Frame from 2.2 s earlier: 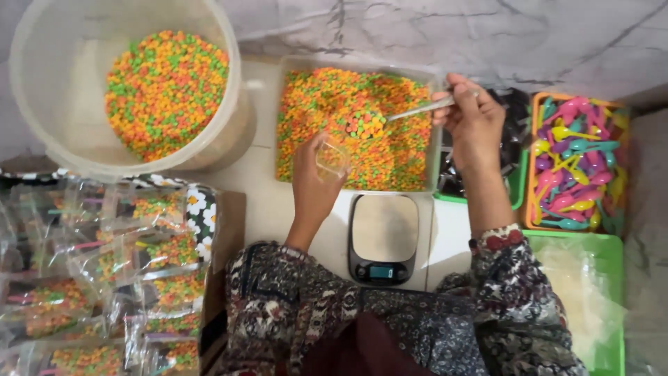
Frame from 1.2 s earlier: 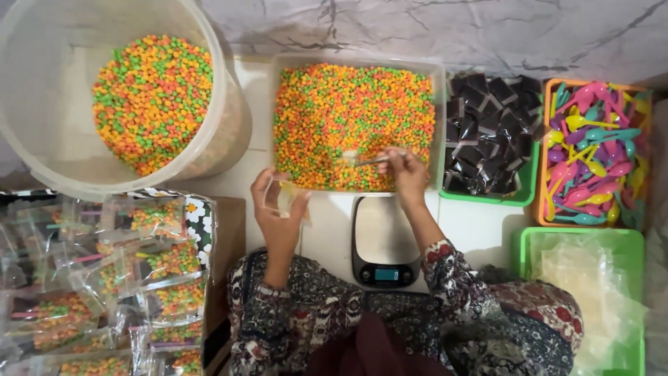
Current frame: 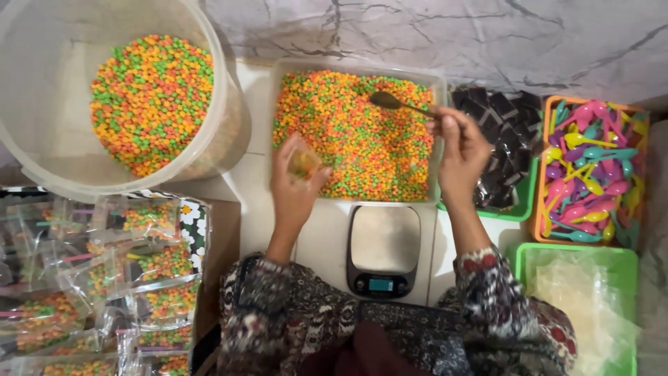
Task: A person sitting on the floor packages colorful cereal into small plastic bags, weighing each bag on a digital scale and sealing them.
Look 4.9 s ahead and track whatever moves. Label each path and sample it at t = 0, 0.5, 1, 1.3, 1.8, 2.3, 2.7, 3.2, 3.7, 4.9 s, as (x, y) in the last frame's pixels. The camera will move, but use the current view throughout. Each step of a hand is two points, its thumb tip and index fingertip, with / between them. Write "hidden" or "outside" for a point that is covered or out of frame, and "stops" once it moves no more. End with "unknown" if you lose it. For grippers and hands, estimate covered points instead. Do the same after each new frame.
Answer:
metal spoon: (411, 108) (372, 97) (363, 146) (409, 115) (415, 121) (338, 157) (358, 140) (392, 114) (388, 144) (376, 182)
small clear plastic bag: (304, 164) (290, 212) (307, 200) (339, 161) (338, 148) (280, 176) (280, 170) (334, 140) (328, 163) (415, 259)
left hand: (333, 170)/(297, 134) (321, 213)/(278, 183) (336, 204)/(302, 171) (353, 179)/(332, 139) (360, 157)/(334, 123) (260, 172)/(263, 133) (302, 175)/(277, 135) (354, 153)/(331, 113) (346, 173)/(335, 137) (275, 260)/(267, 236)
right hand: (449, 119)/(440, 110) (402, 100)/(394, 94) (392, 125)/(387, 119) (452, 86)/(446, 77) (462, 118)/(455, 103) (367, 152)/(359, 145) (404, 122)/(397, 119) (445, 90)/(437, 80) (416, 152)/(423, 136) (453, 257)/(465, 243)

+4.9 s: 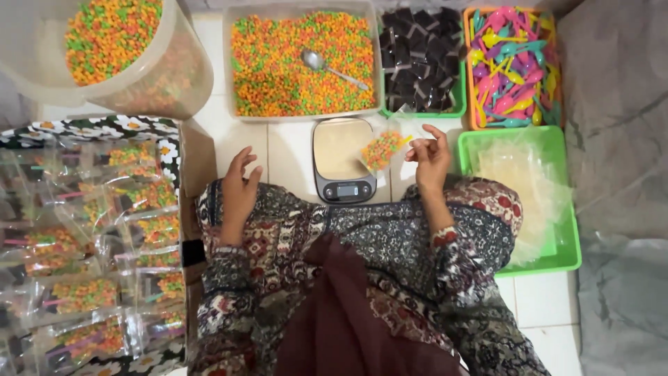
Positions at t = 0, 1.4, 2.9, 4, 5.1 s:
small clear plastic bag: (384, 148) (355, 161) (355, 161) (357, 172) (386, 107)
left hand: (261, 168)/(250, 148) (280, 184)/(272, 167) (286, 182)/(278, 162) (374, 186)/(369, 159) (411, 111)/(394, 86)
right hand: (417, 140)/(425, 125) (423, 156)/(430, 146) (401, 155)/(404, 148) (382, 169)/(379, 168) (427, 54)/(434, 34)

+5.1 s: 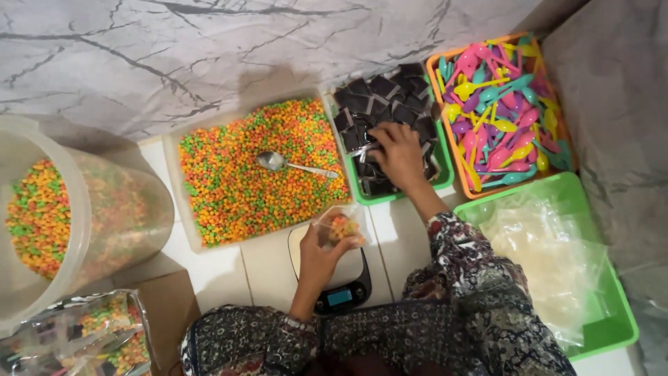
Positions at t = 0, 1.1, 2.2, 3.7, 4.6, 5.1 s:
small clear plastic bag: (339, 227) (358, 255) (334, 367) (340, 374) outside outside
dark chocolate sachet: hidden (373, 266) outside hidden hidden hidden
left hand: (362, 241)/(338, 212) (373, 283)/(355, 240) outside/(340, 338) outside outside outside
right hand: (371, 154)/(371, 135) (393, 262)/(384, 255) outside outside outside outside

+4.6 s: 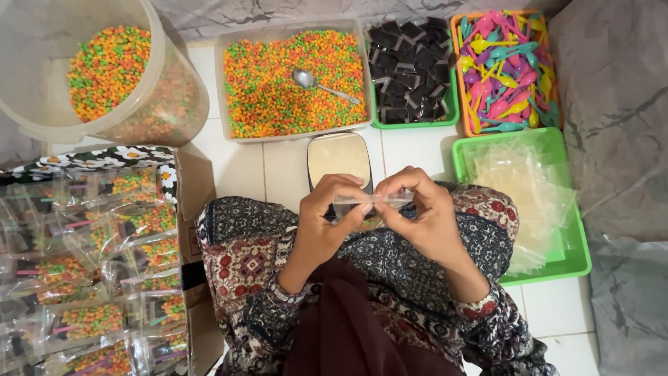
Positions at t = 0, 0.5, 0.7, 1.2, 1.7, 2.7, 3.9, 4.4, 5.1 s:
small clear plastic bag: (371, 209) (372, 211) (372, 209) (355, 210) (353, 207) (347, 202) (306, 212) (273, 244) (69, 319)
left hand: (370, 205)/(368, 199) (374, 208)/(370, 203) (371, 208)/(369, 204) (351, 204)/(351, 196) (354, 203)/(346, 201) (343, 194)/(317, 192) (305, 207)/(297, 205) (265, 248)/(256, 249) (61, 321)/(53, 327)
right hand: (371, 206)/(384, 196) (372, 209)/(385, 193) (373, 209)/(386, 193) (366, 202)/(366, 196) (354, 205)/(362, 201) (351, 201)/(363, 182) (319, 205)/(325, 198) (302, 229)/(306, 199) (461, 144)/(462, 134)

